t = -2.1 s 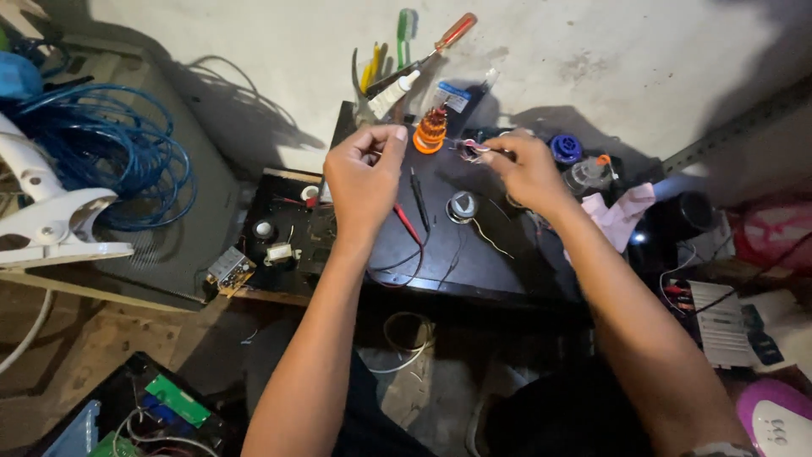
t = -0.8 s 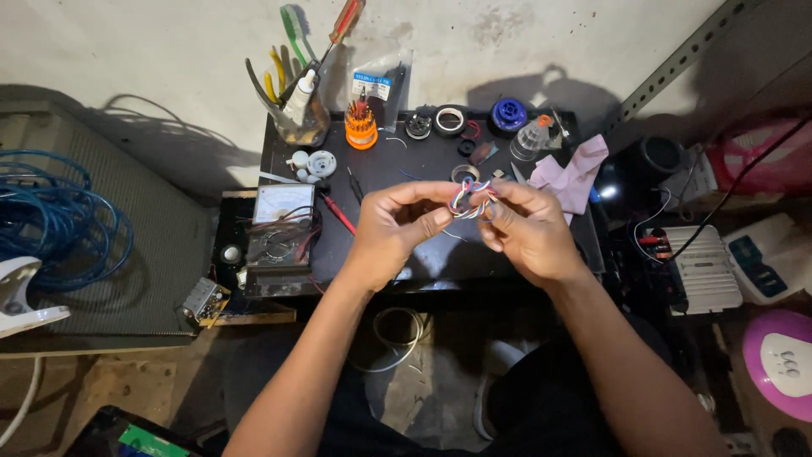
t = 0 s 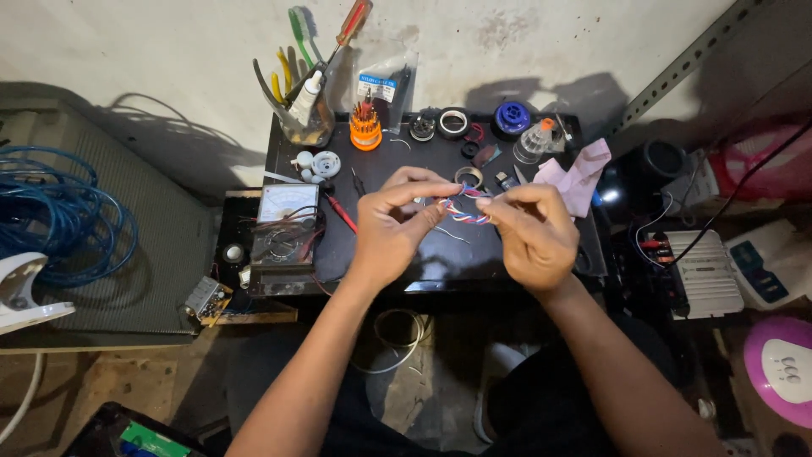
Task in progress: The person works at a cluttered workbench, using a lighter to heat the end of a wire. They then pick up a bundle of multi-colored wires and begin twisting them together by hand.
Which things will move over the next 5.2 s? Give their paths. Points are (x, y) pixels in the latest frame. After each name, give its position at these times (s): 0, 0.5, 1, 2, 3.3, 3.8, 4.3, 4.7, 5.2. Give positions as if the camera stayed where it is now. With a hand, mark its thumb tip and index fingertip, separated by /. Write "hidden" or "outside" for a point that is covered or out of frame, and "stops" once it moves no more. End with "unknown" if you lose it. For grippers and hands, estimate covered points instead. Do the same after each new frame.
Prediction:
bundle of multi-colored wires: (464, 206) (455, 204) (459, 220) (470, 229) (461, 217) (461, 217) (452, 219) (462, 219) (463, 222)
left hand: (450, 205)/(454, 185) (433, 191)/(441, 175) (451, 206)/(458, 187) (460, 212)/(472, 201) (452, 198)/(451, 188) (450, 197)/(450, 186) (473, 224)/(459, 206) (456, 202)/(461, 204) (456, 210)/(460, 207)
right hand: (491, 201)/(483, 201) (494, 205)/(468, 207) (472, 208)/(467, 201) (488, 208)/(488, 203) (475, 213)/(471, 198) (479, 212)/(481, 191) (474, 215)/(468, 205) (483, 206)/(480, 201) (477, 204)/(473, 208)

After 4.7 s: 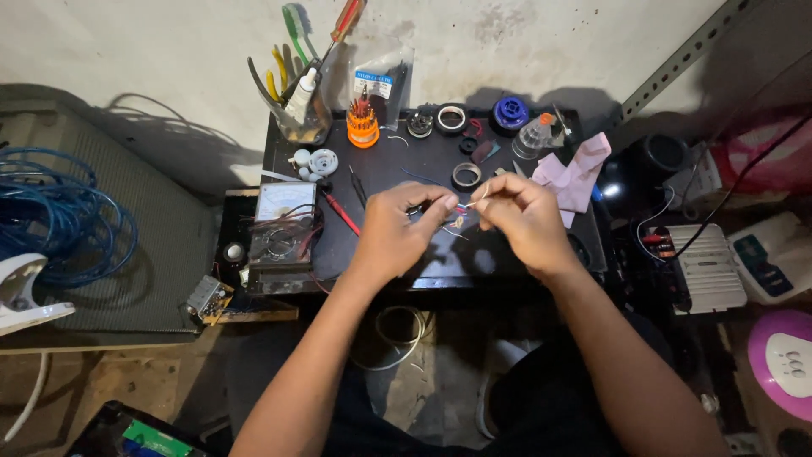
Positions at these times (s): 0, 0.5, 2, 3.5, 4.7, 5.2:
bundle of multi-colored wires: (459, 216) (461, 219) (475, 192) (474, 201) (464, 199) (461, 197)
left hand: (453, 199)/(458, 201) (453, 207)/(458, 204) (456, 195)/(442, 182) (466, 215)/(474, 188) (457, 214)/(445, 169) (454, 208)/(439, 160)
right hand: (481, 202)/(478, 198) (475, 201)/(471, 205) (502, 180)/(496, 187) (484, 192)/(483, 193) (472, 205)/(465, 202) (470, 197)/(463, 197)

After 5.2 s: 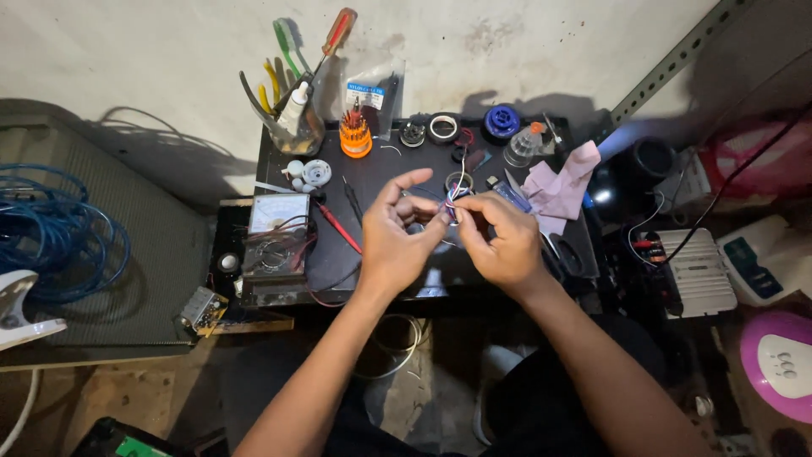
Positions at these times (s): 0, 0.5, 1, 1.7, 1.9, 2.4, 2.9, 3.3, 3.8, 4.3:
bundle of multi-colored wires: (452, 207) (445, 205) (449, 206) (458, 231) (456, 234) (459, 238) (457, 221) (453, 212) (455, 214) (467, 219)
left hand: (445, 218)/(429, 171) (443, 219)/(424, 170) (441, 212)/(423, 170) (447, 229)/(450, 211) (445, 230)/(451, 213) (443, 233)/(450, 216) (446, 223)/(445, 187) (447, 213)/(436, 179) (449, 214)/(436, 184) (459, 224)/(449, 180)
right hand: (461, 207)/(453, 207) (455, 212)/(446, 209) (458, 205)/(451, 205) (465, 209)/(463, 211) (463, 214)/(463, 215) (464, 219)/(462, 225) (465, 203)/(468, 198) (460, 215)/(459, 214) (460, 215)/(462, 217) (475, 201)/(476, 200)

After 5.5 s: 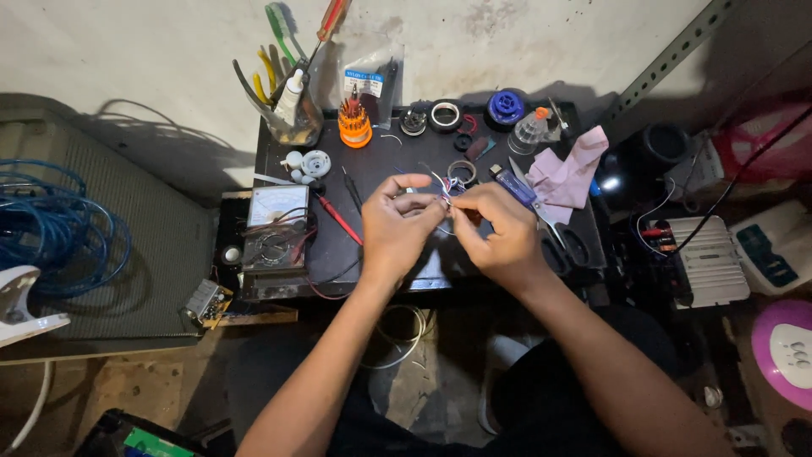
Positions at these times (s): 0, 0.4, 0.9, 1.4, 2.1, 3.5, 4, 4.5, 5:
bundle of multi-colored wires: (449, 199) (450, 201) (448, 193) (449, 197) (460, 199) (455, 221) stops
left hand: (443, 205)/(430, 181) (439, 203)/(426, 183) (434, 200)/(424, 178) (441, 190)/(432, 178) (452, 205)/(454, 180) (448, 209)/(455, 206) stops
right hand: (454, 209)/(448, 203) (447, 214)/(466, 219) (464, 205)/(466, 187) (457, 207)/(455, 195) (473, 203)/(471, 179) (470, 208)/(464, 200) (466, 203)/(465, 207) stops

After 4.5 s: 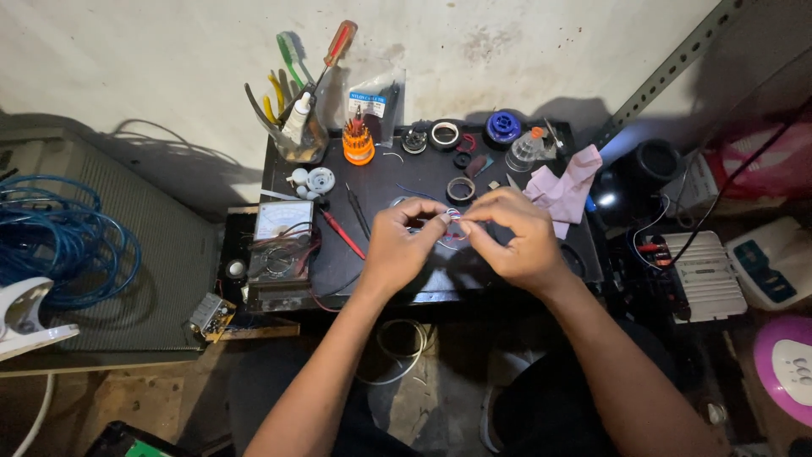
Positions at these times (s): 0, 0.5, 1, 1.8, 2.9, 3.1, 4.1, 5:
left hand: (447, 218)/(450, 213) (446, 223)/(451, 218) (450, 218)/(453, 212) (443, 233)/(452, 212) (444, 217)/(445, 201) (442, 219)/(444, 201) (453, 233)/(452, 192) (457, 222)/(455, 209)
right hand: (464, 221)/(463, 225) (464, 217)/(460, 220) (460, 219)/(460, 222) (465, 215)/(462, 219) (491, 195)/(487, 195) (473, 207)/(475, 193) (469, 218)/(468, 211) (466, 221)/(465, 213)

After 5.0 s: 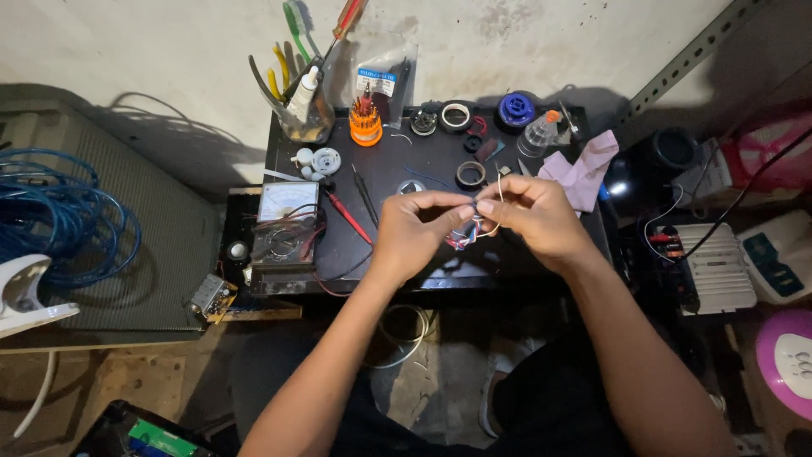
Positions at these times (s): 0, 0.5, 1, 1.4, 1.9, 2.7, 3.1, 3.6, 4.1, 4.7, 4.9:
bundle of multi-colored wires: (467, 228) (447, 220) (448, 213) (448, 215) (444, 231) (478, 192) (471, 191) (469, 196) (480, 204) stops
left hand: (469, 207)/(466, 193) (447, 193)/(446, 185) (443, 188)/(443, 185) (447, 190)/(447, 189) (451, 203)/(453, 198) (481, 211)/(470, 199) (468, 205)/(468, 192) (467, 212)/(467, 202) (471, 216)/(469, 214) (466, 211)/(469, 212) (467, 209)/(470, 213)
right hand: (478, 206)/(476, 198) (470, 218)/(475, 176) (460, 221)/(461, 218) (459, 220)/(457, 220) (453, 224)/(445, 212) (479, 212)/(481, 203) (481, 208)/(470, 199) (478, 205)/(476, 205) (490, 212)/(489, 210) (482, 211)/(480, 207) (484, 210)/(483, 205)

